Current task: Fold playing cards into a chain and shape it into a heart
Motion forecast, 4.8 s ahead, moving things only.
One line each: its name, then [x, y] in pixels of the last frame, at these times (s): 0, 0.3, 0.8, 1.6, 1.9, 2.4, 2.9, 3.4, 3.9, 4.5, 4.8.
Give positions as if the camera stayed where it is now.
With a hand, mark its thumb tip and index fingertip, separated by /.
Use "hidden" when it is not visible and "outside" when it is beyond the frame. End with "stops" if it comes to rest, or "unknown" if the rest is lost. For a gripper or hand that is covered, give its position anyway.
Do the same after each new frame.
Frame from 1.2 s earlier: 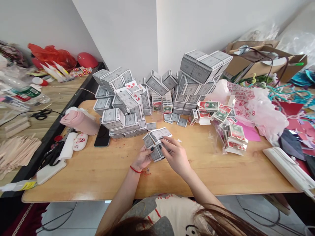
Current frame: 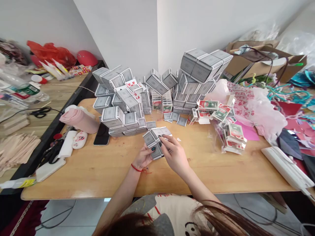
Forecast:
L-shaped folded playing-card box: [157, 142] [157, 141] [156, 141] [157, 141] [157, 141] [159, 139] [161, 139] stops
left hand: [155, 150]/[155, 139] [155, 150]/[155, 139] [155, 148]/[155, 138] [150, 142]/[149, 140] [150, 142]/[150, 140] [154, 142]/[152, 138] [154, 144]/[154, 139] [158, 144]/[155, 139] [154, 142]/[155, 140] [156, 144]/[158, 140] [154, 142]/[160, 138]
right hand: [164, 146]/[159, 138] [164, 146]/[159, 138] [165, 147]/[161, 137] [161, 151]/[157, 142] [161, 151]/[157, 143] [162, 151]/[157, 143] [161, 150]/[158, 142] [162, 154]/[159, 142] [163, 152]/[161, 139] [164, 150]/[162, 139] [166, 149]/[164, 138]

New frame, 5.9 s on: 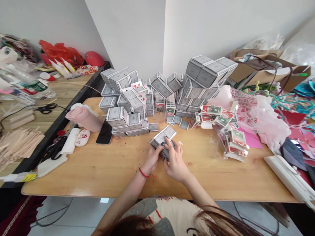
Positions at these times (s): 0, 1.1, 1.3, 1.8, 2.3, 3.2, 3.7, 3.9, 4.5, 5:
L-shaped folded playing-card box: [163, 141] [164, 141] [165, 138] [162, 153] [158, 152] [156, 151] [157, 151] [159, 149] stops
left hand: [163, 145]/[162, 140] [159, 141]/[161, 137] [164, 151]/[164, 140] [159, 140]/[162, 142] [158, 140]/[159, 139] [156, 139]/[158, 137] [163, 143]/[160, 139] [163, 144]/[156, 135] [163, 151]/[162, 133] [164, 159]/[161, 137]
right hand: [169, 160]/[164, 145] [168, 155]/[164, 146] [171, 151]/[171, 142] [169, 158]/[170, 140] [166, 153]/[164, 141] [163, 154]/[163, 147] [164, 154]/[164, 151] [166, 154]/[167, 153] [169, 151]/[170, 144] [169, 155]/[164, 142]

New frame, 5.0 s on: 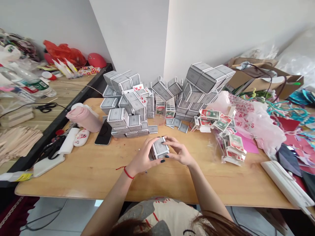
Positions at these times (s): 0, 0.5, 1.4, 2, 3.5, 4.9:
left hand: [163, 161]/[161, 139] [158, 157]/[161, 149] [156, 156]/[159, 145] [156, 157]/[159, 147] [161, 157]/[161, 137] [160, 153]/[159, 146]
right hand: [168, 157]/[163, 144] [168, 156]/[165, 149] [167, 155]/[169, 152] [163, 158]/[167, 156] [164, 161]/[165, 138] [167, 155]/[173, 135]

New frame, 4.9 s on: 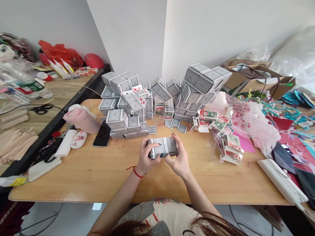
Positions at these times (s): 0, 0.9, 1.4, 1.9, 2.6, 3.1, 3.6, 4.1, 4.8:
left hand: [160, 154]/[158, 147] [158, 150]/[157, 148] [144, 145]/[156, 134] [161, 156]/[153, 135] [162, 160]/[159, 138] [159, 163]/[160, 146] [155, 150]/[153, 134] [157, 151]/[155, 135] [155, 145]/[156, 136]
right hand: [167, 155]/[172, 136] [166, 157]/[169, 141] [182, 144]/[172, 144] [182, 148]/[171, 141] [174, 157]/[175, 138] [172, 162]/[172, 143] [173, 151]/[175, 138] [164, 157]/[162, 143] [161, 156]/[161, 144]

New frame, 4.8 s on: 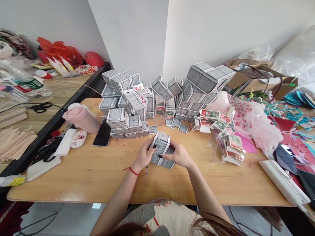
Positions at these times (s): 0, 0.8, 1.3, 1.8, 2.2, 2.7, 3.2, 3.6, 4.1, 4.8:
L-shaped folded playing-card box: [163, 150] [165, 153] [170, 151] [168, 149] [166, 150] [162, 148] [167, 145] [168, 141] [170, 141] [167, 153]
left hand: [156, 145]/[158, 136] [161, 147]/[162, 135] [160, 148]/[163, 139] [157, 145]/[156, 136] [154, 142]/[158, 140] [154, 146]/[156, 141] [158, 147]/[161, 141] [160, 148]/[157, 137] [162, 149]/[158, 137] [158, 146]/[157, 138]
right hand: [162, 157]/[163, 144] [168, 153]/[167, 141] [180, 141]/[175, 138] [180, 142]/[177, 141] [168, 149]/[173, 142] [166, 150]/[171, 141] [169, 148]/[174, 140] [170, 146]/[175, 139] [174, 147]/[176, 140] [170, 144]/[169, 141]

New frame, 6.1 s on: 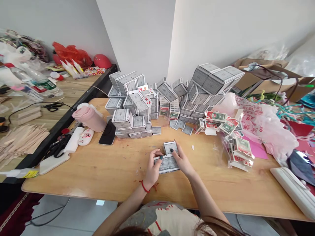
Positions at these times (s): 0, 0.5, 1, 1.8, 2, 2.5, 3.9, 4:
L-shaped folded playing-card box: [168, 159] [173, 139] [167, 142] [170, 151] [170, 151] [170, 152] [167, 149] [167, 151]
left hand: [161, 159]/[159, 152] [165, 141]/[161, 132] [155, 145]/[156, 142] [158, 142]/[163, 139] [159, 141]/[163, 141] [159, 142]/[162, 144] [164, 142]/[167, 134] [166, 140]/[169, 139]
right hand: [172, 150]/[174, 141] [183, 143]/[183, 135] [179, 166]/[171, 158] [174, 143]/[169, 135] [168, 140]/[167, 141] [170, 140]/[168, 143] [176, 142]/[171, 141] [175, 142]/[170, 142]

